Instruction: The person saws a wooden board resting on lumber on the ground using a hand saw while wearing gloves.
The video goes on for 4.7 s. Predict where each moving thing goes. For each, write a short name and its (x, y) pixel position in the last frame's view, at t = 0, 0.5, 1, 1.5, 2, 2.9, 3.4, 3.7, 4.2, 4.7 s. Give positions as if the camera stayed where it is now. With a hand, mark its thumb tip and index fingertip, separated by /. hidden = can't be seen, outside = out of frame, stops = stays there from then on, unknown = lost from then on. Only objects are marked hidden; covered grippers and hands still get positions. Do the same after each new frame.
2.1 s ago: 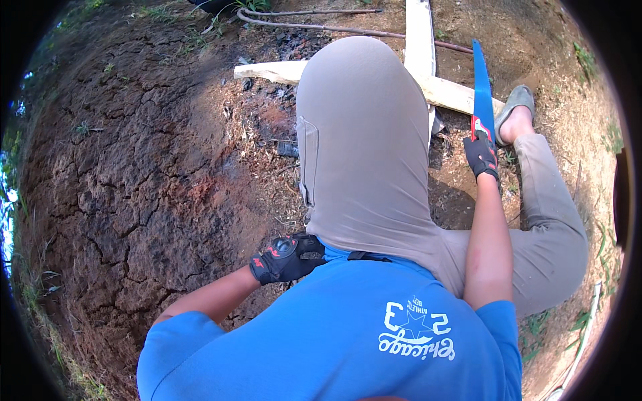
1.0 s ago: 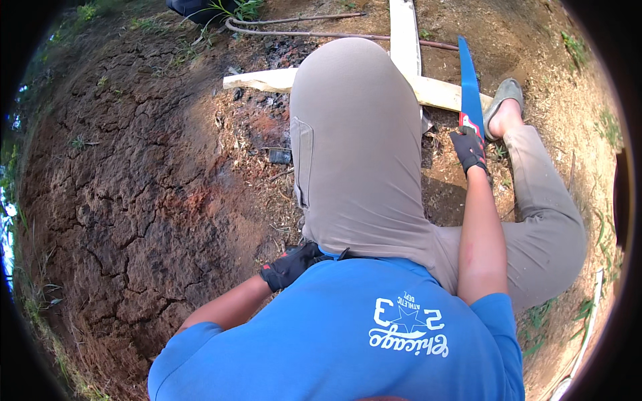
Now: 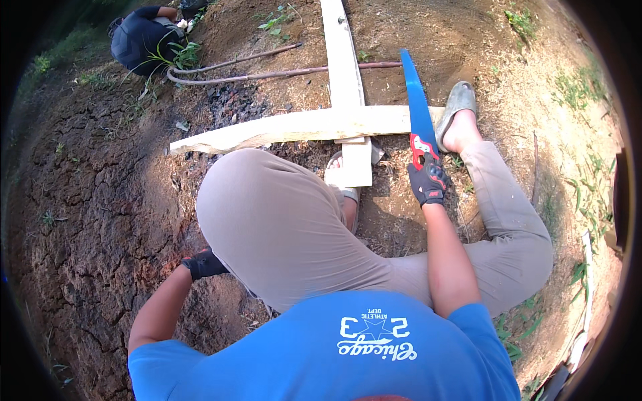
hand saw with red handle: (419, 115) (423, 115) (417, 98) (381, 98) (387, 107) (381, 88) (383, 83) (392, 115) (383, 95) (390, 119)
thick tapered wooden board: (311, 125) (321, 130) (314, 132) (315, 131) (321, 135) (308, 95) stops
left hand: (235, 270)/(242, 255) (356, 138)/(348, 104) (359, 144)/(357, 109) (308, 107)/(290, 111) (309, 114)/(294, 124) (302, 77)/(287, 85) stops
right hand: (412, 166)/(427, 154) (415, 168)/(432, 148) (423, 131)/(420, 133) (399, 128)/(394, 128) (403, 140)/(402, 145) (392, 121)/(400, 107) (394, 109)/(400, 97) (409, 158)/(411, 146) (399, 123)/(399, 115) (405, 156)/(408, 144)

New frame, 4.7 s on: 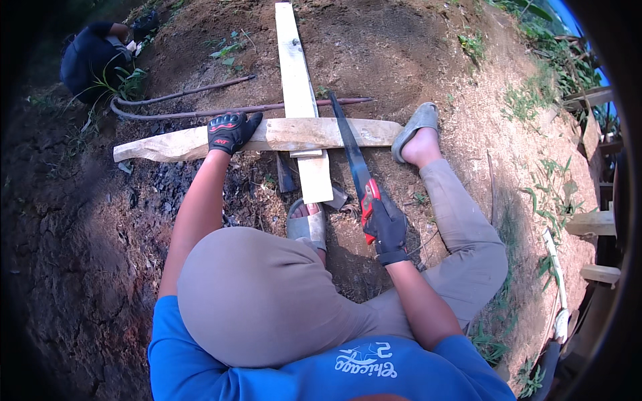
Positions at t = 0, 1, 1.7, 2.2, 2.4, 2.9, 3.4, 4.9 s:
hand saw with red handle: (356, 160) (359, 172) (350, 140) (349, 140) (348, 139) (351, 142) (353, 145) (379, 163)
thick tapered wooden board: (265, 134) (269, 155) (265, 156) (267, 156) (273, 159) (273, 159) (273, 159) (268, 169)
left hand: (259, 116)/(243, 121) (262, 139)/(244, 151) (262, 142)/(246, 153) (263, 140)/(244, 152) (278, 132)/(259, 139) (302, 129)/(287, 135) (298, 139)/(285, 142) (255, 148)/(240, 161)
right hand: (373, 200)/(374, 186) (374, 218)/(373, 207) (375, 172)/(372, 164) (364, 180)/(365, 172) (366, 179)/(365, 169) (365, 181)/(366, 171) (368, 187)/(368, 179) (391, 214)/(398, 198)

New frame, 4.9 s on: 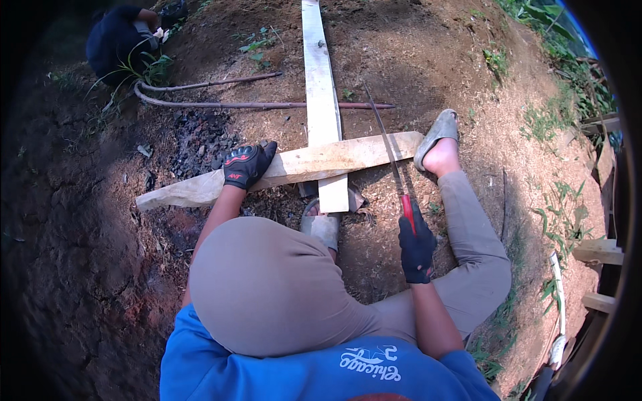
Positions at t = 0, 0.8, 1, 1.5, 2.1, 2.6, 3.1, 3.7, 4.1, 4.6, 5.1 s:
hand saw with red handle: (394, 168) (408, 164) (408, 164) (408, 164) (408, 164) (408, 164) (408, 164) (414, 170) (411, 174) stops
thick tapered wooden board: (285, 166) (273, 168) (274, 171) (277, 164) (276, 153) (282, 148) (289, 162) (290, 164) (290, 168) (283, 158) (285, 148)
long pale wooden plank: (321, 100) (317, 93) (319, 95) (325, 85) stops
small flat wood offcut: (355, 199) (355, 199) (355, 199) (355, 199) (368, 208) (344, 172) (346, 176) (332, 131) stops
left hand: (274, 145)/(258, 157) (274, 145)/(261, 154) (275, 150)/(260, 159) (277, 143)/(260, 155) (286, 131)/(262, 142) (297, 125)/(269, 135) (286, 147)/(263, 157) (282, 148)/(263, 157) (278, 150)/(261, 157) (277, 137)/(261, 147) (275, 125)/(259, 135)
right hand: (403, 220)/(410, 205) (304, 131)/(334, 110) (314, 132)/(335, 113) (349, 151)/(365, 130) (368, 225)/(374, 218) (326, 182)/(343, 174) (329, 180)/(349, 171) (383, 216)/(403, 198) (390, 236)/(403, 224) (396, 232)/(408, 223) (395, 229)/(406, 222)

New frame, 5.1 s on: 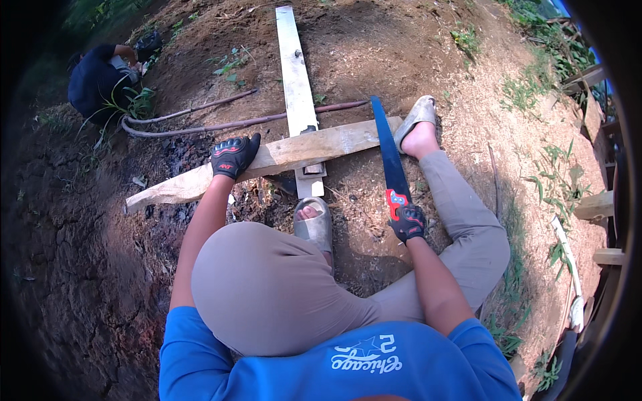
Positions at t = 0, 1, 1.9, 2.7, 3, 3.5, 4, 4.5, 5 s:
hand saw with red handle: (392, 164) (336, 108) (337, 109) (345, 121) (342, 122) (349, 127) (346, 126) (339, 112) (339, 118)
thick tapered wooden board: (269, 158) (272, 165) (271, 166) (291, 164) (283, 167) (281, 170) (277, 173) stops
left hand: (258, 138)/(245, 150) (257, 145)/(247, 159) (255, 145)/(246, 159) (245, 160)/(244, 151) (247, 164)/(249, 152) (247, 161)/(241, 160) (258, 156)/(249, 169) stops
right hand: (390, 222)/(400, 213) (358, 134)/(360, 153) (359, 139)/(363, 157) (355, 147)/(361, 158) (355, 157)/(363, 166) (356, 144)/(352, 158) (362, 155)/(368, 142) (360, 140)/(360, 128) (361, 145)/(361, 134)

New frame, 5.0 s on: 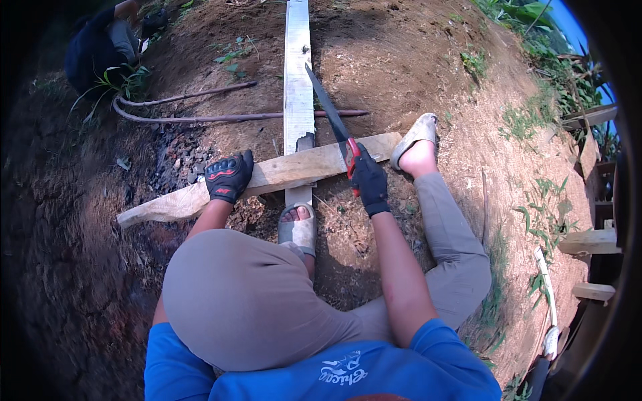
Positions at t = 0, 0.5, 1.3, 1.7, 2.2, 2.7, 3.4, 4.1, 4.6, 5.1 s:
hand saw with red handle: (338, 126) (358, 182) (361, 170) (362, 172) (356, 157) (369, 195) (371, 198) (368, 194) (354, 161) (357, 161)
left hand: (248, 156)/(239, 166) (247, 155)/(237, 163) (250, 160)/(241, 166) (254, 152)/(242, 165) (253, 155)/(241, 166) (249, 156)/(239, 168) (250, 155)/(240, 166) (251, 155)/(241, 166) (254, 158)/(244, 166) (303, 131)/(290, 130)
right hand: (357, 158)/(358, 146) (380, 222)/(381, 207) (389, 197)/(387, 189) (383, 207)/(387, 193) (372, 187)/(374, 174) (395, 235)/(395, 217) (396, 239)/(397, 222) (395, 233)/(396, 215) (376, 191)/(378, 176) (375, 194)/(378, 178)

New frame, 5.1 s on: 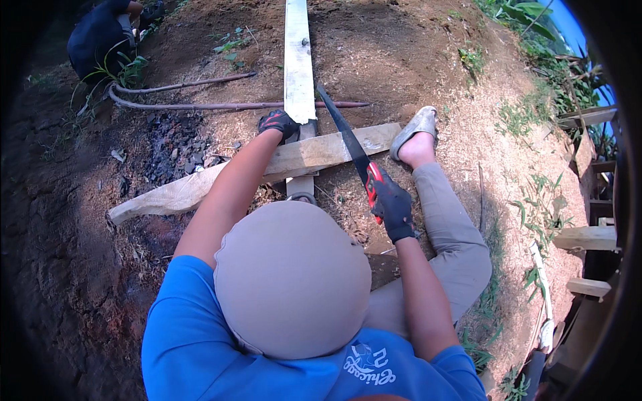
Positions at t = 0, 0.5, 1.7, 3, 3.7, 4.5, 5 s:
left hand: (297, 120)/(284, 119) (303, 115)/(288, 110) (283, 133)/(274, 134) (287, 201)/(283, 212) (284, 186)/(278, 191) (281, 159)/(266, 141) (287, 144)/(268, 151)
right hand: (373, 182)/(374, 166) (371, 183)/(373, 170) (370, 187)/(372, 176) stops

